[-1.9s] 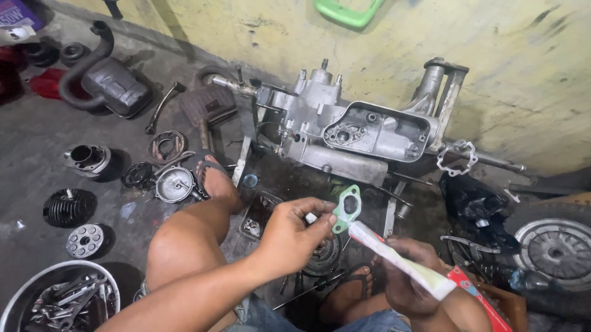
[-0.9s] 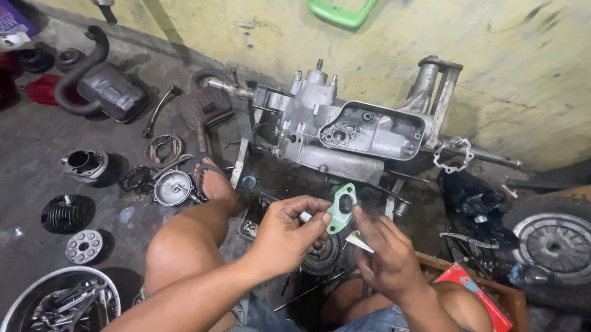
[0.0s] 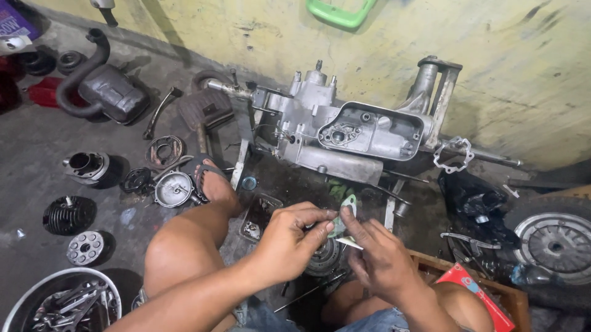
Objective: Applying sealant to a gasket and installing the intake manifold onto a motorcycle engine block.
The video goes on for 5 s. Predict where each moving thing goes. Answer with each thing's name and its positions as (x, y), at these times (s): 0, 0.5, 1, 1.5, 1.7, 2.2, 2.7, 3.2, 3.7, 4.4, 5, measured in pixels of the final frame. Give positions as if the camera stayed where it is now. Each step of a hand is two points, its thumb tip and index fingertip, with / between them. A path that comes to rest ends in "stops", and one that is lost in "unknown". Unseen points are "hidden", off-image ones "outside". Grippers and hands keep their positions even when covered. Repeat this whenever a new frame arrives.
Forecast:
green and blue gasket: (345, 214) (336, 208) (342, 210) (335, 204) (336, 208) (340, 207) (344, 219) (333, 197) (313, 185) (326, 201) (329, 206)
red and white sealant tube: (349, 243) (353, 239) (345, 245) (346, 244) (354, 237) (342, 245) (365, 233) (339, 254) (386, 253) (377, 252) (378, 250)
left hand: (326, 227)/(333, 218) (319, 219)/(328, 211) (323, 223)/(330, 216) (319, 216)/(327, 207) (320, 219)/(329, 212) (323, 220)/(331, 213) (324, 225)/(333, 219) (319, 214)/(323, 209) (309, 201)/(312, 197) (327, 219)/(331, 212) (330, 223)/(334, 216)
right hand: (356, 253)/(343, 209) (359, 250)/(349, 205) (353, 256)/(338, 211) (355, 252)/(339, 212) (359, 250)/(348, 205) (353, 256)/(333, 214) (367, 248)/(359, 199) (350, 259)/(329, 223) (383, 260)/(387, 241) (373, 256)/(387, 232) (370, 255)/(388, 224)

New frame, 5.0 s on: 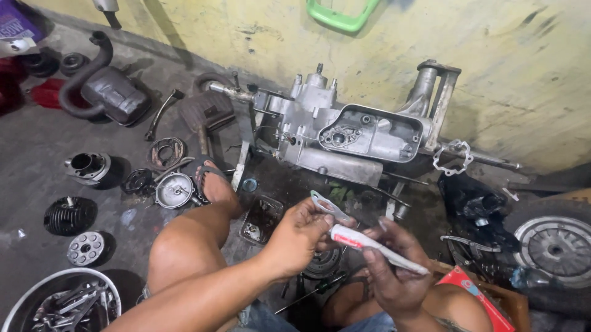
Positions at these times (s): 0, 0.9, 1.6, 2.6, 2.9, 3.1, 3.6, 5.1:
green and blue gasket: (328, 206) (324, 204) (317, 205) (306, 202) (309, 201) (311, 203) (313, 204) (327, 225)
red and white sealant tube: (377, 249) (373, 261) (371, 245) (349, 265) (351, 266) (353, 268) (349, 269) (377, 261)
left hand: (329, 222)/(333, 215) (328, 220)/(331, 212) (319, 215)/(317, 209) (307, 212)/(306, 202) (311, 213)/(310, 203) (313, 215)/(313, 209) (316, 216)/(313, 208) (319, 232)/(318, 219)
right hand: (369, 254)/(386, 224) (351, 271)/(372, 234) (345, 247)/(367, 220) (325, 265)/(338, 242) (318, 265)/(338, 239) (325, 259)/(341, 238) (325, 269)/(333, 242) (349, 260)/(352, 236)

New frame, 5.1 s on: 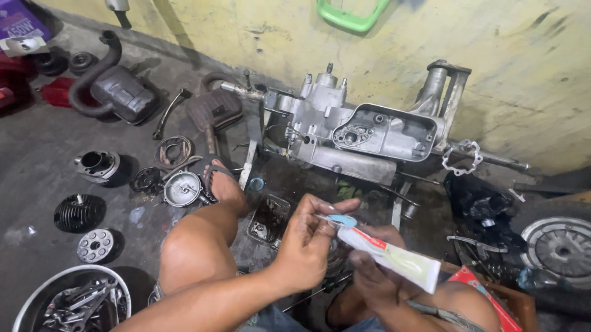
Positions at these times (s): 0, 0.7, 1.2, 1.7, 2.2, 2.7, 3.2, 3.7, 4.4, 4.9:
green and blue gasket: (339, 220) (334, 203) (337, 201) (344, 204) (344, 201) (342, 197) (344, 199) (349, 211) (336, 196) (282, 185)
red and white sealant tube: (388, 257) (390, 236) (390, 243) (397, 242) (393, 261) (390, 251) (391, 253) (398, 250) (392, 234) (317, 209)
small white tube cap: hidden hidden (340, 224) (346, 224) (341, 228) (337, 224) (338, 226) hidden hidden (277, 209)
left hand: (331, 227)/(329, 215) (333, 215)/(325, 212) (333, 220)/(337, 213) (338, 222)/(335, 217) (337, 219)/(338, 216) (332, 214)/(335, 211) (336, 216)/(336, 212) (343, 226)/(343, 217) (332, 214)/(334, 209) (272, 196)/(272, 193)
right hand: (360, 256)/(362, 232) (368, 239)/(373, 219) (361, 240)/(369, 223) (371, 243)/(378, 224) (359, 258)/(365, 241) (362, 258)/(380, 232) (360, 261)/(377, 239) (378, 258)/(386, 249) (366, 242)/(365, 220) (308, 201)/(311, 204)

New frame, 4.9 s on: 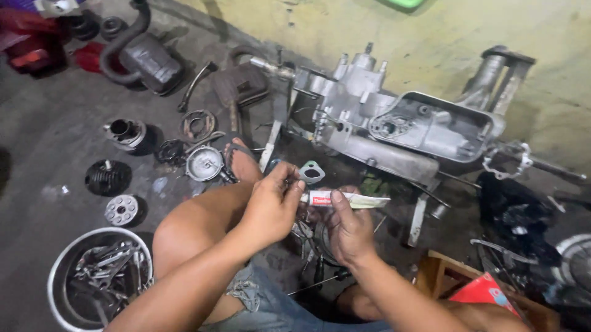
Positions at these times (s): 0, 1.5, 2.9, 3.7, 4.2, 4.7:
green and blue gasket: (311, 172) (417, 167) (390, 129) (390, 130) (369, 127) (369, 127)
left hand: (300, 183)/(300, 179) (352, 162)/(362, 140) (395, 148)/(376, 137) (401, 160)/(382, 134) (239, 164)/(242, 149) (192, 227)/(191, 232)
right hand: (337, 191)/(338, 194) (444, 170)/(452, 159) (419, 129)/(413, 124) (418, 136)/(416, 126) (260, 157)/(248, 140) (255, 140)/(249, 133)

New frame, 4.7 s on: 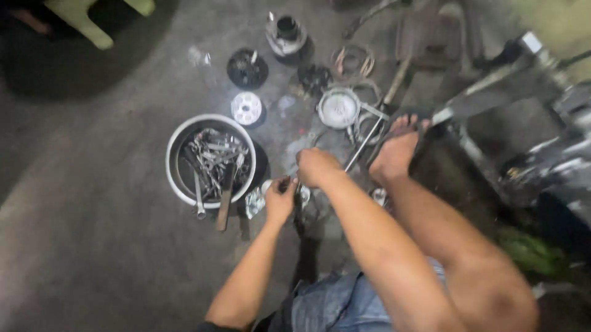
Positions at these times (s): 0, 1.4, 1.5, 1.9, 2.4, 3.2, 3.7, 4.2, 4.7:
grey metal carburetor (intake manifold): (288, 183) (331, 164) (352, 146) outside outside outside outside outside outside
left hand: (297, 181)/(291, 182) (332, 162)/(321, 169) (351, 148)/(336, 153) outside outside outside outside outside outside
right hand: (420, 131)/(418, 118) (400, 134)/(389, 125) (363, 165)/(364, 142) outside outside outside outside outside outside

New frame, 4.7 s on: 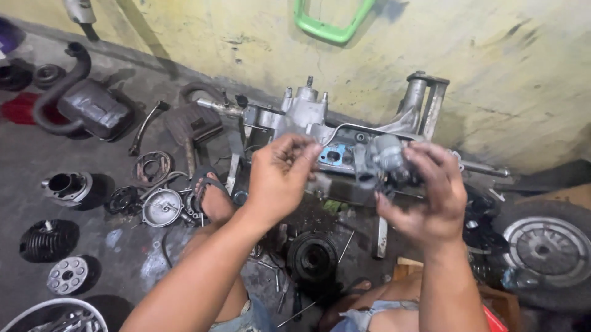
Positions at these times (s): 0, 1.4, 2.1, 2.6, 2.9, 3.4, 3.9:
grey metal carburetor (intake manifold): (386, 164) (370, 149) (371, 175) (395, 182) (414, 197) (452, 210) (493, 231)
green cloth rag: hidden hidden hidden (342, 203) (365, 218) (418, 233) (421, 243)
left hand: (319, 155)/(315, 153) (287, 117)/(307, 107) (311, 155)/(322, 170) (348, 215)/(333, 217) (373, 230)/(371, 223) (450, 279)/(455, 255) (457, 260)/(452, 234)
right hand: (378, 196)/(405, 152) (381, 182)/(416, 126) (394, 194)/(414, 142) (407, 197)/(438, 158) (439, 206)/(456, 173) (488, 217)/(468, 204) (502, 263)/(547, 230)

